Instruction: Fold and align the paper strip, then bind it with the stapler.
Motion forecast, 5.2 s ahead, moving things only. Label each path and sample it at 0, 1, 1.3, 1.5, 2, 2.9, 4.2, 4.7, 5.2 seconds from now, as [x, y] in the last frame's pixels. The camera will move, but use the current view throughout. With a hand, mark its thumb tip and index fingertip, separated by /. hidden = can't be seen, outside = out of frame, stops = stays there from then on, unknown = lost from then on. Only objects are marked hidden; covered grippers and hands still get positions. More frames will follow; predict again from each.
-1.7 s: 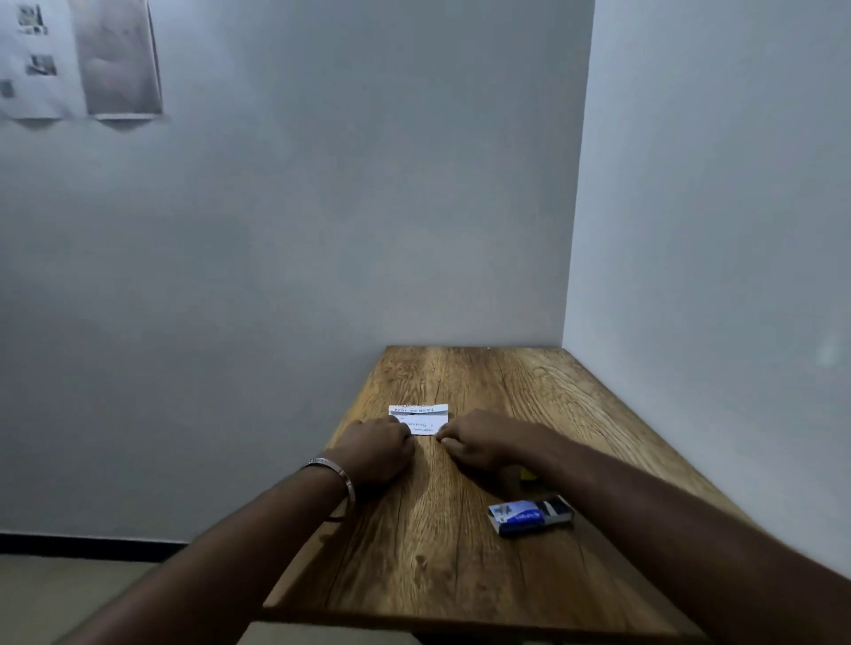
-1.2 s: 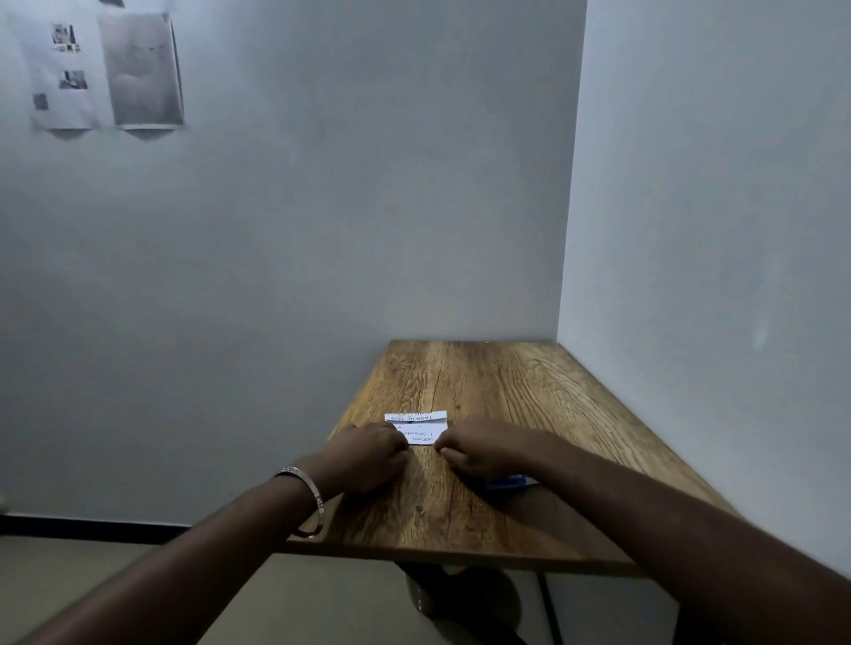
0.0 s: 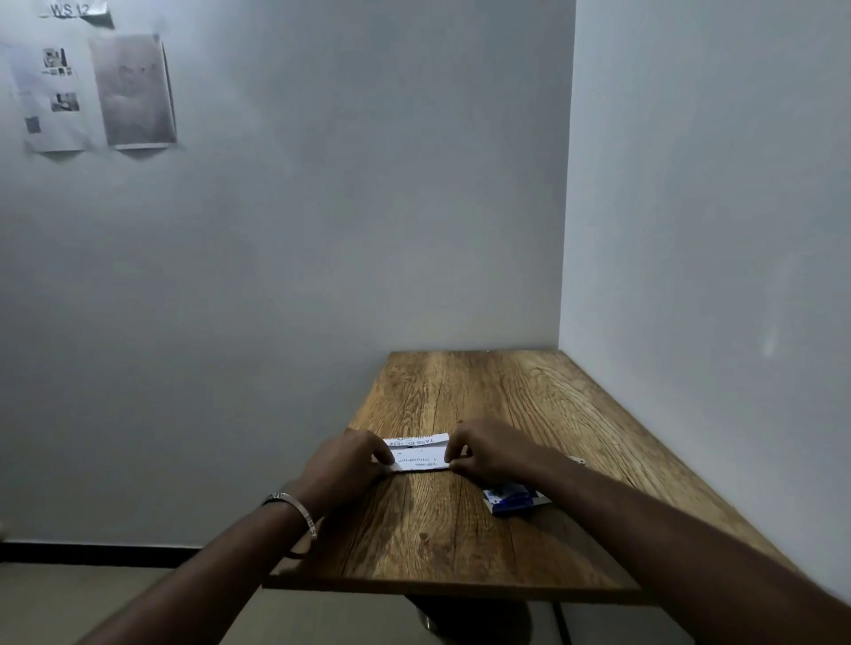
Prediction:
white printed paper strip: [418, 452] [416, 447] [414, 448] [414, 448] [409, 448] [408, 448] [454, 426] [456, 424] [446, 412]
yellow and silver stapler: [576, 461] [576, 461] [576, 461] [576, 461] [576, 461] [576, 461] [540, 457] [529, 447] [523, 418]
left hand: [391, 464]/[394, 455] [392, 438]/[388, 437] [391, 442]/[391, 429] [390, 444]/[391, 434] [396, 439]/[392, 449] [391, 441]/[375, 443] [442, 453]/[438, 450] [446, 450]/[443, 446] [436, 438]/[434, 434]
right hand: [450, 461]/[447, 453] [436, 438]/[449, 438] [434, 439]/[430, 424] [434, 440]/[431, 428] [433, 457]/[428, 452] [427, 466]/[416, 437] [541, 464]/[545, 455] [516, 461]/[521, 448] [500, 410]/[510, 405]

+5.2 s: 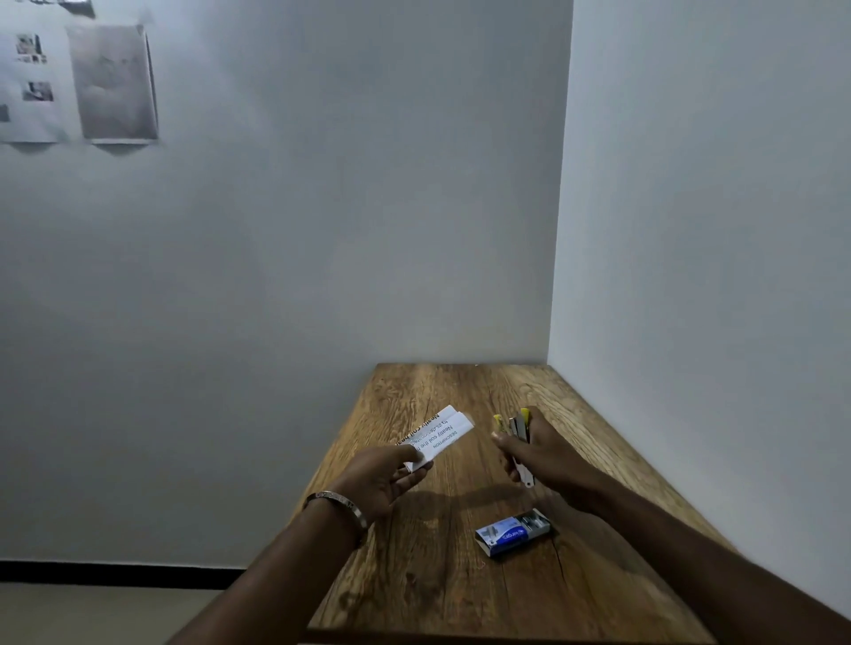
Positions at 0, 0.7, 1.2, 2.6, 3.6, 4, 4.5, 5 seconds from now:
white printed paper strip: [436, 436] [441, 437] [452, 435] [443, 425] [435, 445] [443, 444] [420, 454] [412, 481]
yellow and silver stapler: [517, 444] [488, 456] [499, 455] [506, 448] [528, 476] [538, 488] stops
left hand: [426, 465]/[423, 459] [440, 463]/[434, 455] [450, 460]/[442, 449] [438, 453]/[428, 445] [427, 472]/[423, 467] [431, 471]/[427, 466] [399, 471]/[386, 449] [382, 481]/[382, 476]
right hand: [493, 435]/[503, 429] [469, 414]/[456, 444] [464, 419]/[458, 445] [494, 410]/[480, 445] [519, 488]/[525, 473] [517, 448]/[518, 420] [458, 461]/[457, 447] [443, 482]/[438, 469]

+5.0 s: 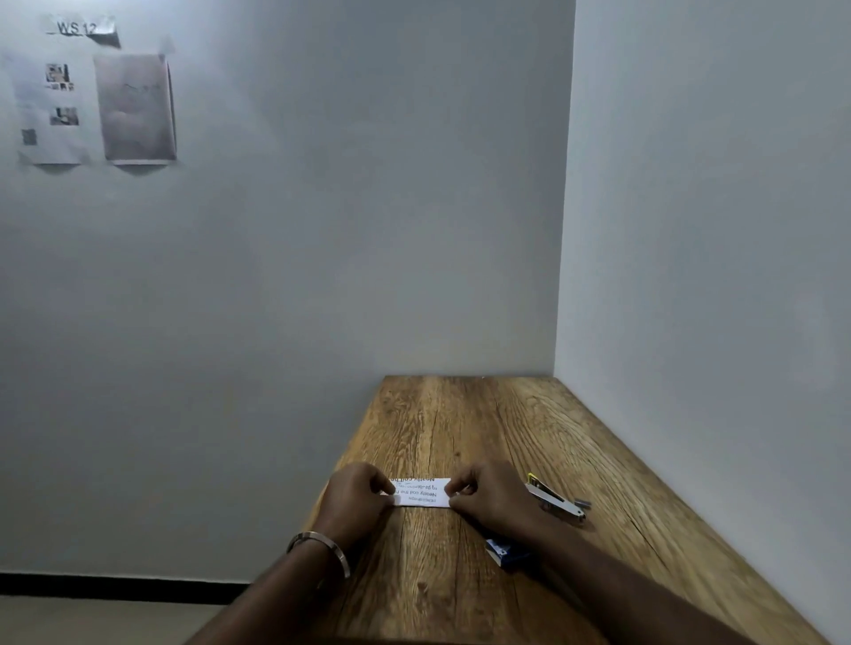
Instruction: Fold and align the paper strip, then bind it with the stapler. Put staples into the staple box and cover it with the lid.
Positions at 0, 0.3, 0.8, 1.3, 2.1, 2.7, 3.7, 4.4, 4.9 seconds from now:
white printed paper strip: [422, 492] [423, 492] [408, 452] [402, 410] [403, 391] stops
blue staple box: [508, 552] [508, 552] [508, 552] [508, 552] [508, 552] [508, 552] [508, 552] [508, 552] [530, 541]
left hand: [392, 492]/[392, 487] [396, 491]/[404, 486] [391, 457]/[389, 463] [395, 421]/[388, 431] [406, 408]/[395, 414] [407, 407]/[394, 415] [404, 470]/[393, 479] [425, 508]/[437, 498] [526, 533]/[513, 505]
right hand: [452, 494]/[447, 480] [453, 492]/[443, 482] [443, 466]/[445, 479] [417, 427]/[428, 432] [417, 409]/[422, 394] [415, 410]/[424, 393] [441, 473]/[452, 485] [457, 490]/[457, 495] [591, 480]/[583, 468]

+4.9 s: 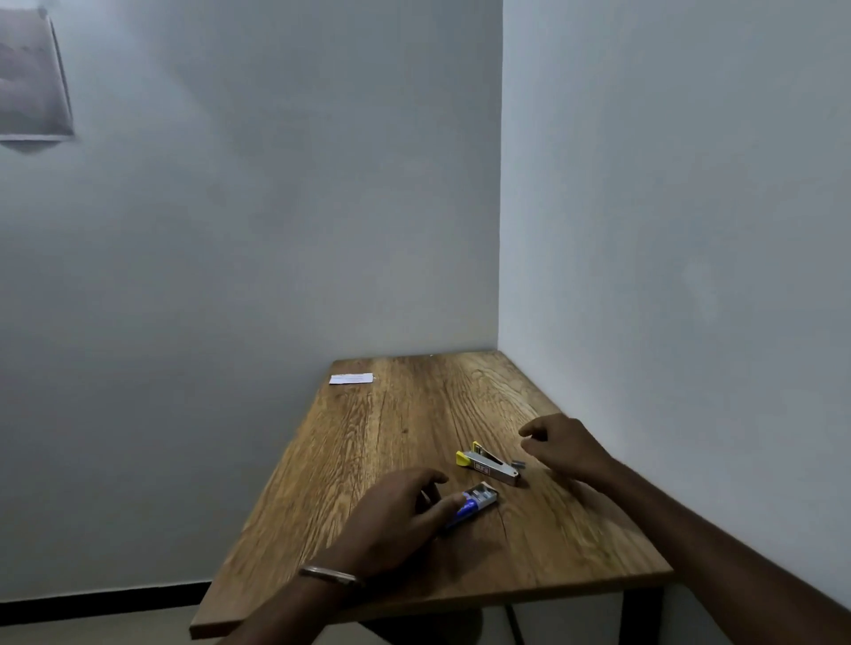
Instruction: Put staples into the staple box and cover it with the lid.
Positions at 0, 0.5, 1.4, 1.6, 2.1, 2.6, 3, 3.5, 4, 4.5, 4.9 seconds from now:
small strip of metal staples: [519, 464] [514, 461] [468, 464] [473, 477] [476, 488] [472, 492] [475, 495] [476, 496] stops
left hand: [464, 497]/[454, 473] [460, 525]/[452, 490] [450, 516]/[448, 492] stops
right hand: [525, 443]/[519, 432] [512, 466]/[509, 464] [468, 470]/[464, 461] [475, 479]/[466, 467] [481, 499]/[462, 432] [488, 472]/[473, 446] [478, 499]/[465, 482] [482, 502]/[470, 474] [492, 503]/[482, 488] [483, 503]/[473, 487] [481, 504]/[463, 481]

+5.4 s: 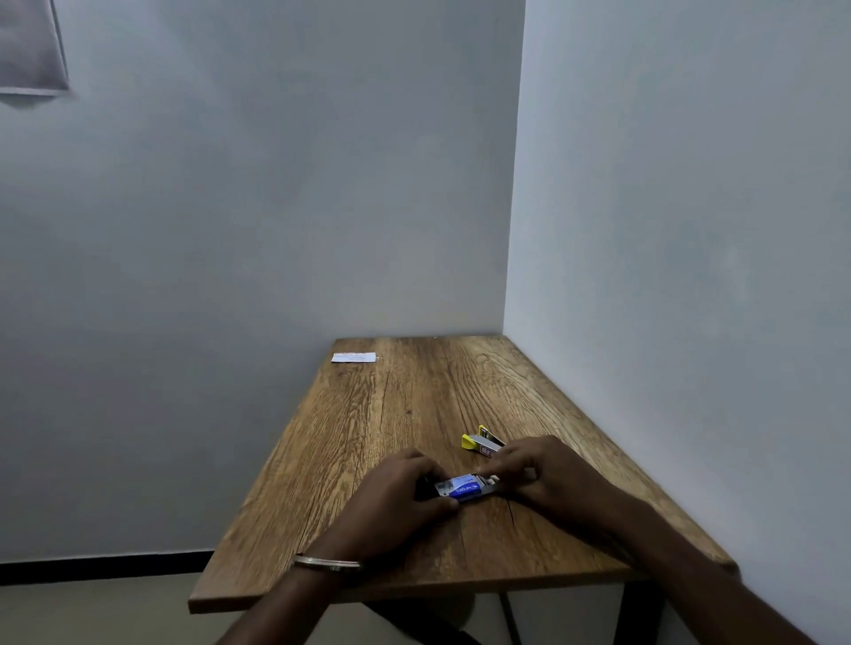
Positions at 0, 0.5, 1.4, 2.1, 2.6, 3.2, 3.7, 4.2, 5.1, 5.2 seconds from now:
yellow and silver stapler: [485, 443] [485, 443] [485, 443] [487, 444] [445, 449] [446, 450] [449, 455] [451, 443] [465, 371] [465, 367]
blue staple box: [465, 488] [466, 489] [455, 487] [459, 489] [458, 488] [454, 478] [450, 442] [450, 431] [464, 365] [465, 360]
left hand: [455, 499]/[451, 476] [454, 500]/[451, 478] [454, 500]/[449, 478] [460, 497]/[448, 456] [460, 505]/[452, 472] [448, 484]/[446, 462] [439, 444]/[440, 424] [440, 433]/[442, 416] [459, 365]/[456, 363] [460, 360]/[457, 358]
right hand: [493, 486]/[473, 466] [490, 488]/[469, 456] [473, 494]/[456, 446] [482, 459]/[488, 438] [454, 456]/[439, 438] [467, 482]/[455, 462] [457, 447]/[452, 435] [460, 441]/[457, 427] [472, 371]/[470, 366] [474, 366]/[471, 362]

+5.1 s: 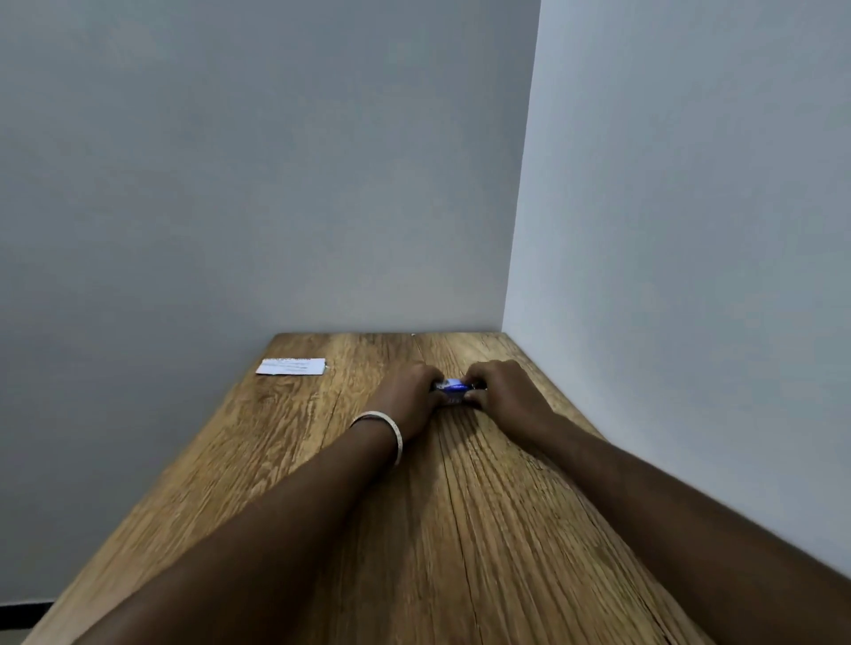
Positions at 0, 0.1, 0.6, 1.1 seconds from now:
yellow and silver stapler: [455, 398] [455, 388] [458, 363] [457, 362]
blue staple box: [453, 387] [455, 377] [458, 354] [459, 354]
left hand: [446, 389]/[441, 383] [448, 379]/[444, 373] [449, 355]/[448, 351] [445, 356]/[445, 347]
right hand: [466, 398]/[462, 389] [468, 387]/[464, 381] [470, 361]/[468, 355] [467, 364]/[467, 346]

